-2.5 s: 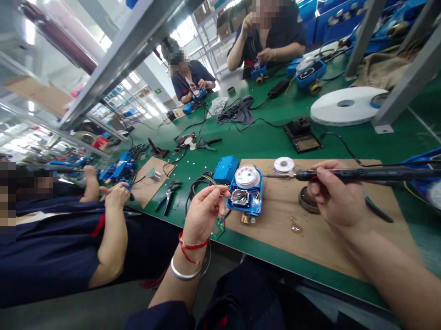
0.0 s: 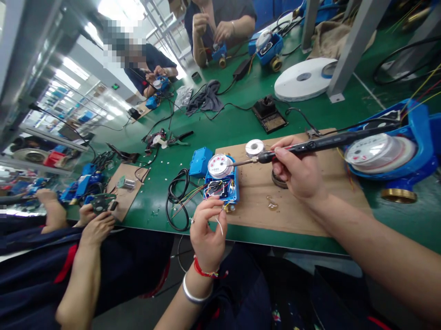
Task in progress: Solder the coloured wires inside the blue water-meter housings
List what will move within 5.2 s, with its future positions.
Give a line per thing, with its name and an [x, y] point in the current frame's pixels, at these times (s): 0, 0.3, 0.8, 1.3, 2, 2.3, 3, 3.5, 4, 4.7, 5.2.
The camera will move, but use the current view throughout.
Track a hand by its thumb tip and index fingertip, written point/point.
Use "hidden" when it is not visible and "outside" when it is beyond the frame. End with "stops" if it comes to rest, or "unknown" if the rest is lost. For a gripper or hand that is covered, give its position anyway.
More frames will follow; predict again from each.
black soldering iron: [311, 146] [312, 146] [312, 149] [304, 153] [302, 155] [302, 155] [306, 151] [310, 146] [310, 145] [309, 147] [300, 154]
thin coloured meter wires: [219, 213] [223, 213] [226, 209] [227, 209] [228, 208] [228, 208] [228, 208] [228, 209] [212, 201] [221, 202] [219, 201]
left hand: [224, 214]/[224, 215] [227, 211]/[228, 214] [231, 207]/[233, 213] stops
right hand: [275, 148]/[275, 151] [277, 147]/[277, 151] [274, 154]/[276, 160] [268, 159]/[272, 166] [265, 163]/[270, 167] [265, 162]/[270, 168] [271, 156]/[274, 163] [275, 151]/[277, 159] [279, 146]/[279, 156] [278, 149]/[279, 157] [265, 161]/[269, 166]

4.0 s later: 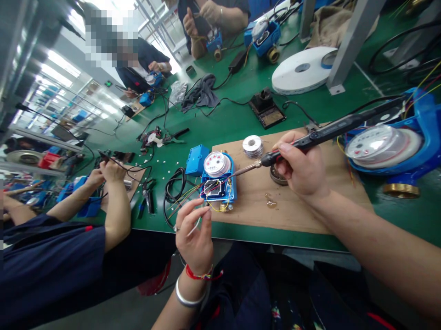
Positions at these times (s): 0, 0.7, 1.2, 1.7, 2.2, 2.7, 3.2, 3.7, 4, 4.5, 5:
black soldering iron: [310, 140] [308, 142] [299, 150] [294, 153] [294, 153] [297, 150] [300, 147] [301, 145] [303, 144] [303, 144] [300, 146]
thin coloured meter wires: [208, 202] [217, 202] [216, 201] [216, 201] [216, 201] [216, 200] [217, 202] [220, 205] [211, 208] [214, 203] [220, 204]
left hand: [209, 212]/[210, 208] [220, 204]/[222, 206] [218, 202]/[220, 202] [218, 201]/[219, 201] [218, 201]/[219, 201] [218, 201]/[219, 201] [219, 204]/[221, 203] [222, 208]/[224, 204] [211, 222]/[215, 212] [215, 211]/[214, 198] [220, 208]/[224, 203]
right hand: [277, 142]/[277, 152] [276, 145]/[277, 154] [262, 159]/[266, 164] [256, 164]/[260, 168] [258, 163]/[262, 166] [262, 158]/[264, 163] [265, 155]/[268, 160] [270, 149]/[272, 156] stops

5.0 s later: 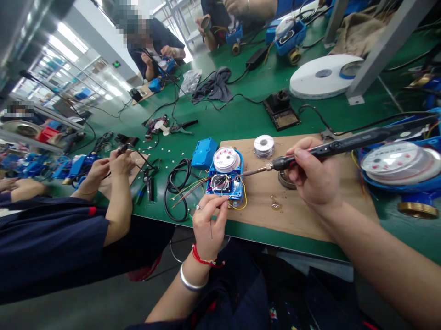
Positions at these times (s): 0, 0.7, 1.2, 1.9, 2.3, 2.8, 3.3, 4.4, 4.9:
black soldering iron: [325, 149] [319, 159] [317, 161] [314, 163] [315, 162] [319, 159] [325, 154] [336, 146] [345, 143]
thin coloured meter wires: [227, 199] [227, 199] [227, 199] [227, 198] [226, 199] [226, 199] [226, 199] [225, 208] [231, 190]
left hand: [226, 204]/[231, 199] [225, 204]/[229, 202] [224, 203]/[228, 201] [224, 202]/[228, 201] [224, 202]/[228, 202] [224, 203]/[227, 202] [224, 203]/[227, 202] [221, 224]/[229, 222] [230, 200]/[238, 193]
right hand: [294, 150]/[291, 157] [279, 165]/[279, 168] [274, 169]/[275, 171] [271, 170]/[273, 171] [272, 170]/[273, 171] [278, 164]/[279, 167] [289, 156]/[288, 161] [302, 143]/[298, 151] [311, 139]/[304, 146]

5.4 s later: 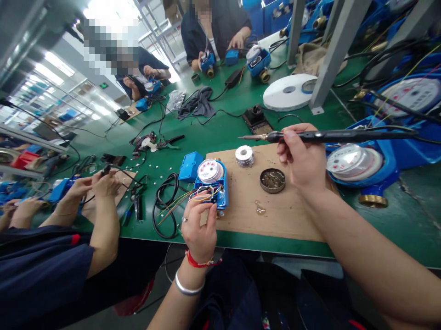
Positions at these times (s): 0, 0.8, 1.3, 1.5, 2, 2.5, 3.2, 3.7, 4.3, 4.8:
black soldering iron: [320, 137] [295, 149] [301, 148] [302, 147] [296, 154] [288, 160] [283, 163] [290, 157] [295, 153] [297, 151]
left hand: [215, 205]/[214, 205] [219, 210]/[220, 212] [220, 210]/[221, 213] [221, 210]/[222, 214] [222, 208]/[222, 212] [222, 207]/[223, 211] [222, 207]/[222, 211] [222, 207]/[222, 211] [221, 207]/[222, 211] [222, 212]/[223, 213]
right hand: [284, 131]/[284, 136] [260, 148]/[263, 148] [267, 145]/[269, 148] [274, 144]/[274, 150] [266, 156]/[270, 165] [257, 164]/[260, 172] [252, 168]/[256, 173] [261, 160]/[263, 169] [267, 153]/[269, 163] [271, 149]/[270, 158]

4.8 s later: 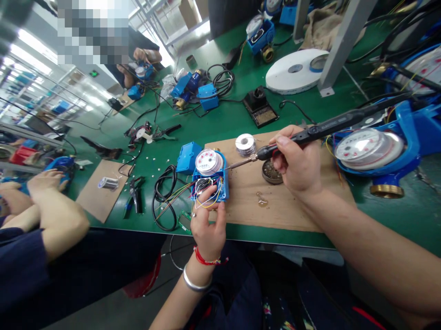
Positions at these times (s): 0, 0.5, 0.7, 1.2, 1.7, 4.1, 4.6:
black soldering iron: [306, 137] [302, 135] [300, 139] [248, 176] [232, 177] [296, 148] [297, 147]
thin coloured meter wires: [212, 196] [206, 201] [207, 200] [208, 200] [213, 198] [195, 170] [191, 173]
left hand: [222, 205]/[223, 206] [217, 221]/[200, 209] [226, 208]/[219, 191] [210, 206]/[209, 201] [213, 209]/[217, 200] [193, 175]/[195, 171] [189, 175]/[190, 173]
right hand: [276, 135]/[274, 146] [278, 133]/[274, 142] [269, 137]/[267, 137] [232, 184]/[227, 159] [220, 184]/[213, 160] [262, 144]/[262, 142] [267, 140]/[267, 139]

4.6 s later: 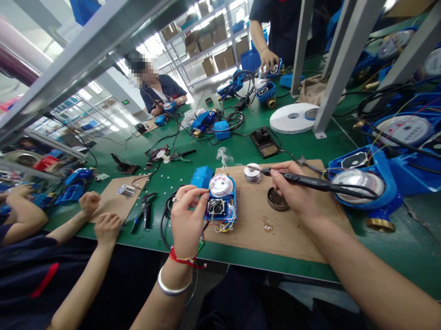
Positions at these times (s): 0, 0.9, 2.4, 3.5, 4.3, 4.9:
black soldering iron: [298, 180] [301, 184] [297, 187] [289, 204] [286, 206] [291, 202]
left hand: [208, 194]/[209, 193] [212, 193]/[212, 193] [213, 195]/[215, 200] [213, 199]/[214, 204] stops
right hand: [273, 172]/[273, 170] [271, 175]/[272, 173] [271, 181]/[272, 178] [255, 203]/[255, 198] [252, 204]/[251, 199] [257, 200]/[257, 196]

